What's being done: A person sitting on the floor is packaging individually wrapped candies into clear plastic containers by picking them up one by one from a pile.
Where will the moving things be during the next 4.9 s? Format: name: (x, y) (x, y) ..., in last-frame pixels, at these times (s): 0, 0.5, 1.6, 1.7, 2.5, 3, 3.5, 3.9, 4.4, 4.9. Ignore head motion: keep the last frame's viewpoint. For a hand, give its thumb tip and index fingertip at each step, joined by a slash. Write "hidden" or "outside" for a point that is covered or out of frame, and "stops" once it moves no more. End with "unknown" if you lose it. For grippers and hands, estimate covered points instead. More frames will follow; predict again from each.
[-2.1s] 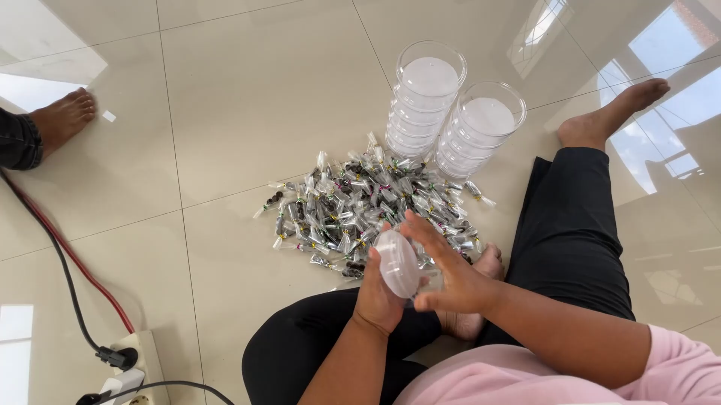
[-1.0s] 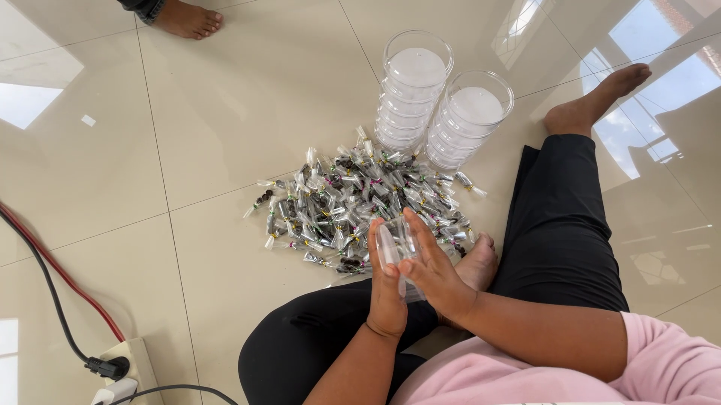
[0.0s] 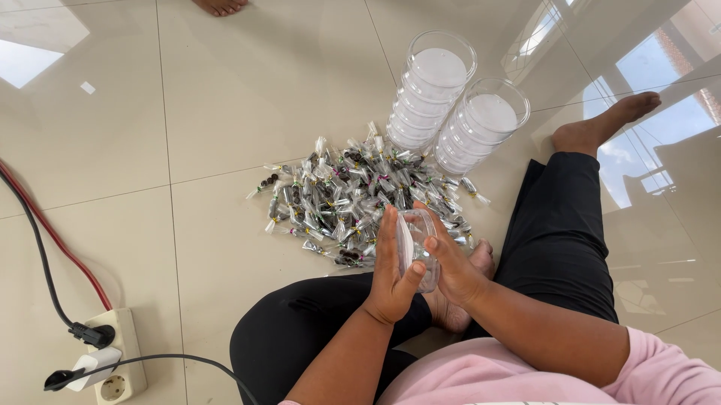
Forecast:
left hand: (423, 262)/(394, 210) (377, 232)/(396, 213) (381, 232)/(382, 209) (408, 245)/(386, 207) (380, 233)/(390, 216) (419, 257)/(392, 215) (401, 247)/(396, 215) (389, 241)/(396, 218) (385, 237)/(398, 218) (413, 257)/(398, 214)
right hand: (425, 238)/(416, 201) (389, 296)/(401, 214) (419, 254)/(421, 195) (422, 237)/(417, 200) (398, 296)/(406, 212) (431, 240)/(416, 211) (411, 274)/(420, 212) (404, 293)/(418, 217) (409, 298)/(412, 217) (425, 257)/(418, 207)

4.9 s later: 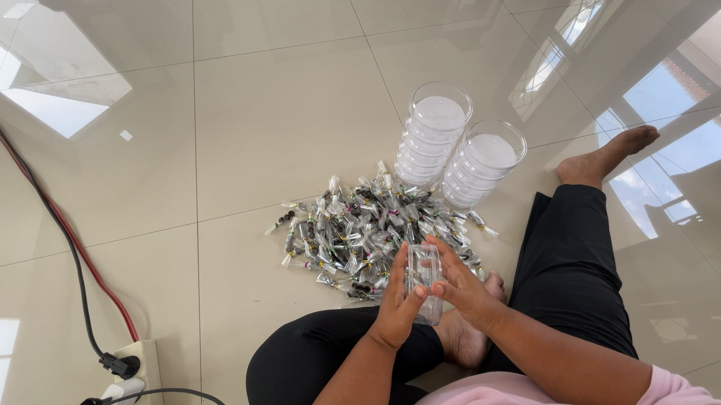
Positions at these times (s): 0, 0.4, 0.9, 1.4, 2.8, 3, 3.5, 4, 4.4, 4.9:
left hand: (422, 287)/(407, 246) (399, 275)/(412, 250) (406, 273)/(407, 247) (416, 284)/(408, 246) (415, 280)/(407, 246) (409, 275)/(411, 250) (425, 281)/(407, 245) (429, 287)/(410, 245) (412, 275)/(409, 245) (417, 272)/(409, 247)
right hand: (433, 287)/(426, 239) (416, 331)/(419, 253) (430, 309)/(429, 237) (429, 302)/(428, 241) (426, 309)/(432, 243) (422, 322)/(430, 246) (436, 289)/(433, 238) (437, 289)/(434, 239) (423, 319)/(431, 244) (433, 301)/(433, 239)

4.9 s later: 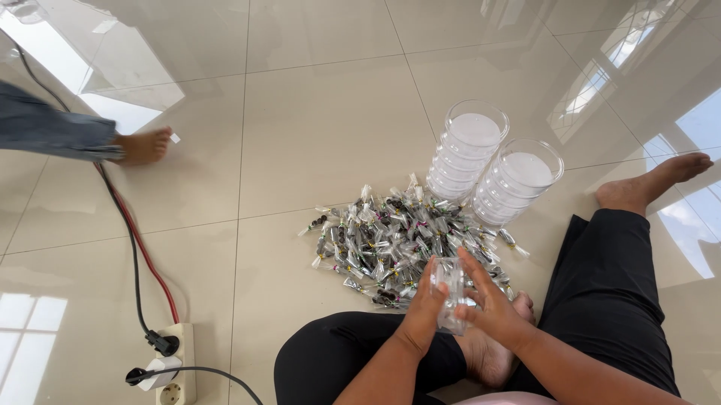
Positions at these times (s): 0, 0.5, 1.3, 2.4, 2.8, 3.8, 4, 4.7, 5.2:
left hand: (442, 281)/(436, 257) (450, 294)/(436, 257) (430, 281)/(438, 267) (428, 278)/(439, 268) (453, 294)/(438, 260) (424, 273)/(449, 275) (447, 289)/(433, 260) (420, 275)/(442, 266) (451, 293)/(434, 261)
right hand: (457, 312)/(460, 251) (454, 302)/(459, 254) (446, 333)/(452, 261) (445, 330)/(452, 259) (470, 285)/(458, 262) (441, 338)/(447, 266) (461, 292)/(457, 254) (440, 345)/(446, 268) (461, 300)/(460, 256)

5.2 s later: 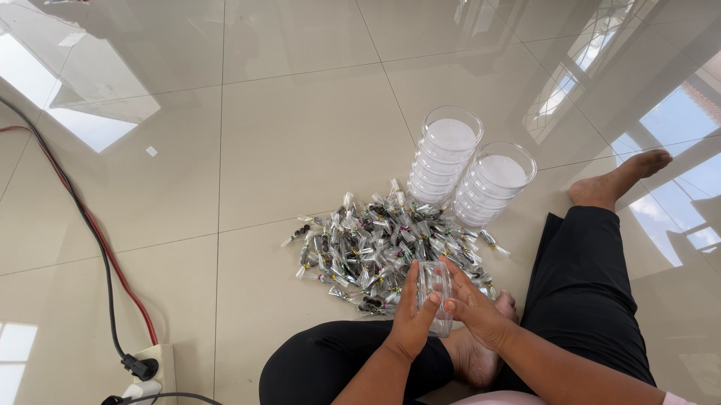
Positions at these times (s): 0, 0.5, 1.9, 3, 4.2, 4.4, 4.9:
clear round container with white liner: (430, 296) (427, 300) (416, 295) (425, 279) (268, 299) (277, 302) (275, 301)
clear round plastic lid: (445, 296) (443, 297) (542, 211) (498, 164) (495, 153) stops
left hand: (434, 297)/(416, 266) (421, 286)/(419, 264) (377, 277)/(409, 264) (390, 277)/(419, 247) (245, 312)/(250, 310) (247, 314)/(259, 312) (243, 312)/(259, 312)
right hand: (444, 303)/(442, 259) (437, 328)/(442, 261) (550, 222)/(549, 170) (481, 173)/(496, 132) (346, 265)/(324, 234) (317, 271)/(296, 236) (329, 266)/(314, 248)

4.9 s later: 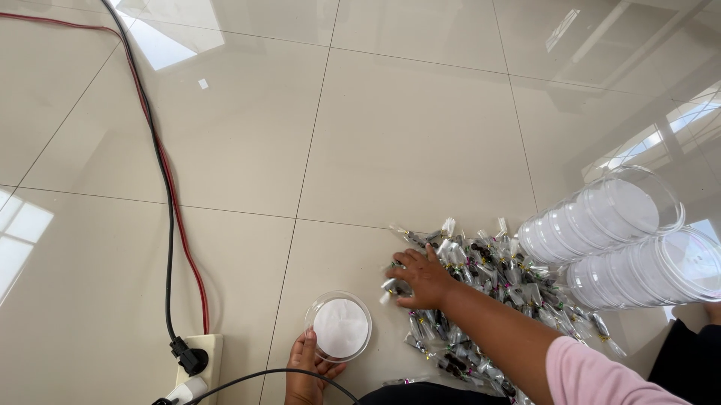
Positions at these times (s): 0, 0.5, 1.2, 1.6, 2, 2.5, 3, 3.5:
pile of wrapped candies: (490, 309) (508, 319) (514, 314) (513, 313) (522, 317) (527, 316) (524, 315) (522, 332)
left hand: (304, 330)/(315, 330) (300, 330)/(310, 330) (300, 332)/(310, 333) (298, 331)/(309, 329) (302, 334)/(312, 333) (301, 333)/(311, 332) (301, 336)/(311, 334) (329, 334)/(335, 333)
right hand: (403, 303)/(391, 275) (476, 320)/(471, 307) (437, 389)/(407, 358) (454, 393)/(429, 362) (483, 379)/(465, 352) outside/(479, 393) outside outside/(513, 389)

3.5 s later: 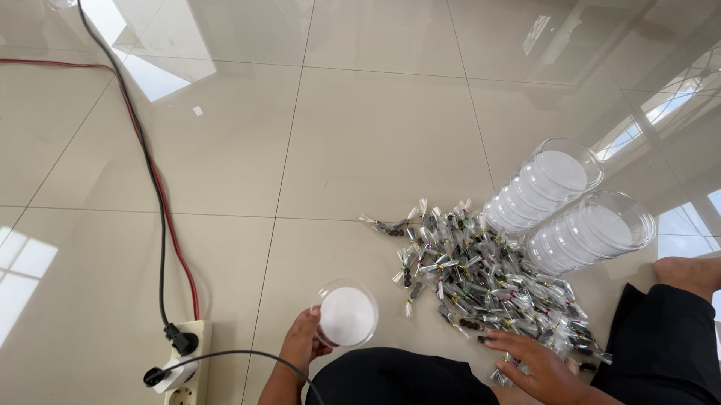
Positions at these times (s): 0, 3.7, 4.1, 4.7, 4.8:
clear round container with white liner: (345, 314) (538, 299) stops
right hand: (501, 367)/(487, 347) (545, 364)/(559, 371) (577, 337)/(591, 353) (322, 212)/(314, 185) (342, 236)/(337, 214)

